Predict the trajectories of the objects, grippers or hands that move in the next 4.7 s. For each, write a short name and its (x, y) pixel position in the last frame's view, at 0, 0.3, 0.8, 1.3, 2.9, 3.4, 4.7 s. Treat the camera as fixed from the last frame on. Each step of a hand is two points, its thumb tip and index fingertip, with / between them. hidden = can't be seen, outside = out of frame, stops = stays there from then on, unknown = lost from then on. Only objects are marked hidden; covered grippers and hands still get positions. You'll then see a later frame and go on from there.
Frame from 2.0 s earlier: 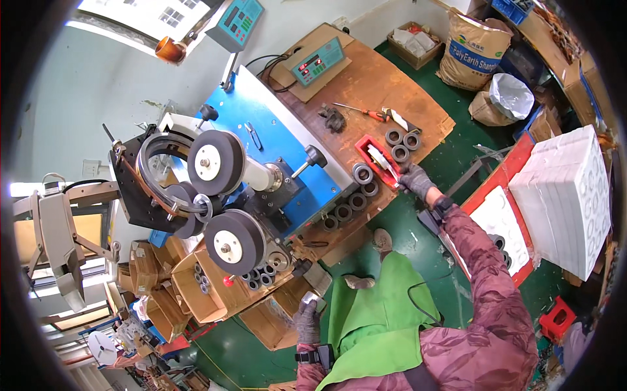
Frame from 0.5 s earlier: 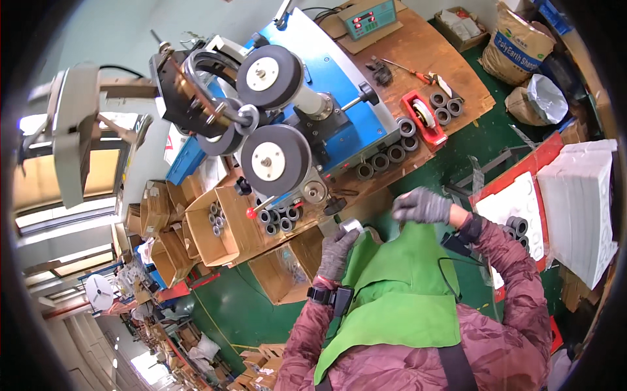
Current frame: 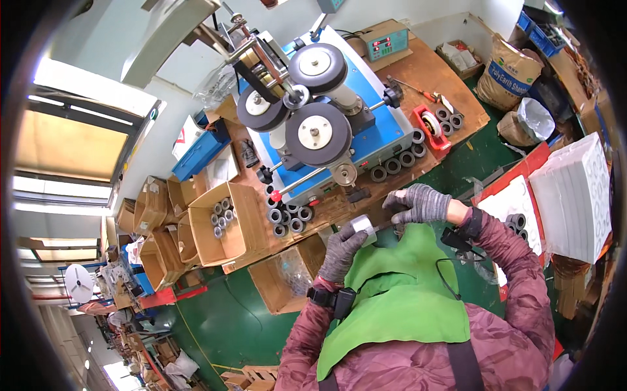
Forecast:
tape-wrapped silver ring core: (362, 228) (376, 231) (386, 211) (391, 194) (373, 227) (377, 224) (358, 223)
left hand: (364, 235)/(366, 222) (376, 243)/(373, 223) (374, 226)/(369, 221) (380, 224)/(374, 200) (382, 235)/(374, 228) (384, 231)/(377, 225) (372, 231)/(362, 221)
right hand: (394, 222)/(388, 204) (379, 231)/(372, 209) (382, 207)/(384, 195) (389, 198)/(388, 187) (443, 156)/(447, 147) (449, 163)/(455, 150) (372, 222)/(354, 212)

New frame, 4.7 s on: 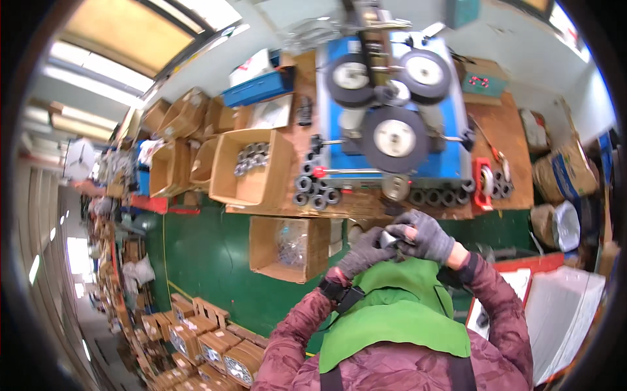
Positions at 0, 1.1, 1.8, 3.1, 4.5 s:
tape-wrapped silver ring core: (389, 239) (229, 174) hidden hidden hidden
left hand: (395, 252)/(391, 236) (258, 181)/(256, 180) (392, 240)/(395, 238) (395, 235)/(396, 233) (370, 248)/(370, 246)
right hand: (402, 246)/(394, 229) (428, 274)/(430, 270) (411, 312)/(415, 311) (418, 344)/(417, 343) (475, 328)/(484, 334)

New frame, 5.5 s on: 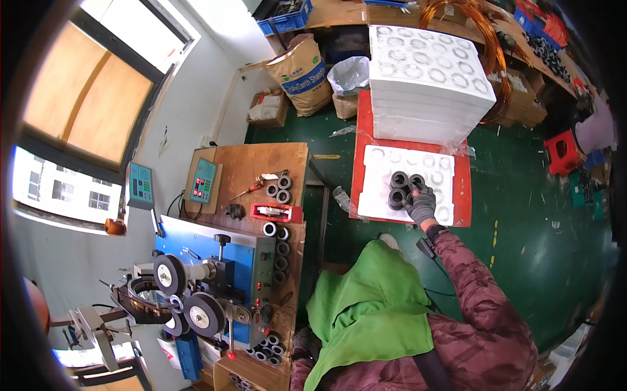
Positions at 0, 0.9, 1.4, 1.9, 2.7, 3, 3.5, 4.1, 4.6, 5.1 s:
left hand: (309, 330)/(308, 327) (352, 332)/(353, 332) (355, 342)/(357, 341) (358, 366)/(354, 366) (339, 368)/(341, 366) (335, 361)/(336, 360) (325, 355)/(327, 355) (337, 367)/(341, 364) (344, 367)/(343, 368) (338, 361)/(340, 361)
right hand: (406, 202)/(414, 186) (402, 199)/(402, 184) (410, 190)/(411, 174) (367, 234)/(365, 214) (379, 225)/(382, 202) (382, 228)/(381, 206) (382, 223)/(386, 202) (377, 229)/(380, 208) (388, 228)/(380, 213) (392, 221)/(386, 219)

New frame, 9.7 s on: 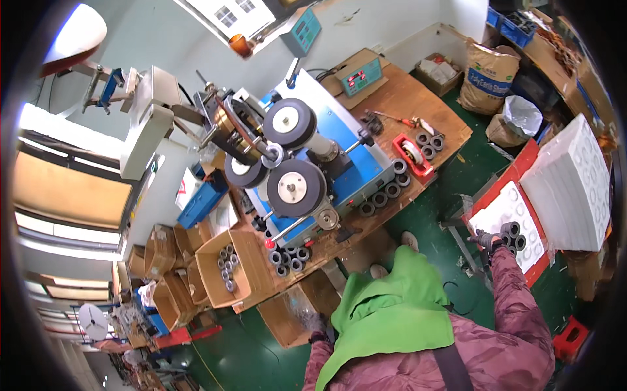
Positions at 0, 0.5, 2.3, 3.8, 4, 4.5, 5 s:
left hand: (326, 317)/(324, 317) (356, 253)/(356, 250) (354, 276)/(357, 277) (368, 237)/(363, 236) (348, 252)/(341, 250) (313, 240)/(321, 238) (312, 244)/(323, 244)
right hand: (467, 242)/(477, 232) (480, 249)/(476, 244) (479, 247)/(473, 234) (481, 215)/(482, 207) (463, 215)/(462, 210) (454, 224)/(456, 222) (463, 235)/(467, 237)

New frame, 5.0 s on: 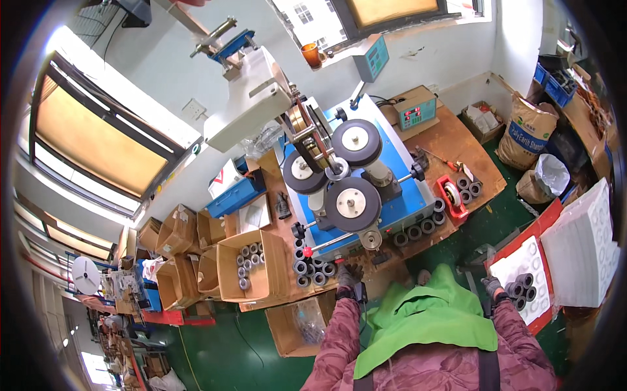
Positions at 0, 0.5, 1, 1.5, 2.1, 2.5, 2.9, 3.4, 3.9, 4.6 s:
black roller swing arm with red-knob lever: (352, 204) (352, 204) (352, 204) (352, 204) (352, 204) (352, 204) (352, 204) (355, 205) (321, 241) (321, 241)
left hand: (337, 261)/(347, 263) (335, 258)/(346, 258) (332, 250)/(344, 252) (332, 251)/(346, 250) (338, 254)/(351, 254) (333, 258)/(344, 253) (326, 250)/(315, 241) (335, 263)/(324, 262) (351, 186)/(348, 183) (334, 167)/(341, 166)
right hand: (479, 280)/(482, 282) (484, 274)/(485, 275) (482, 277)/(483, 281) (480, 278)/(481, 280) (483, 279)/(484, 282) (489, 260)/(489, 260) (399, 193)/(396, 190) (351, 179)/(349, 181) (349, 174)/(346, 180) (332, 156)/(333, 151)

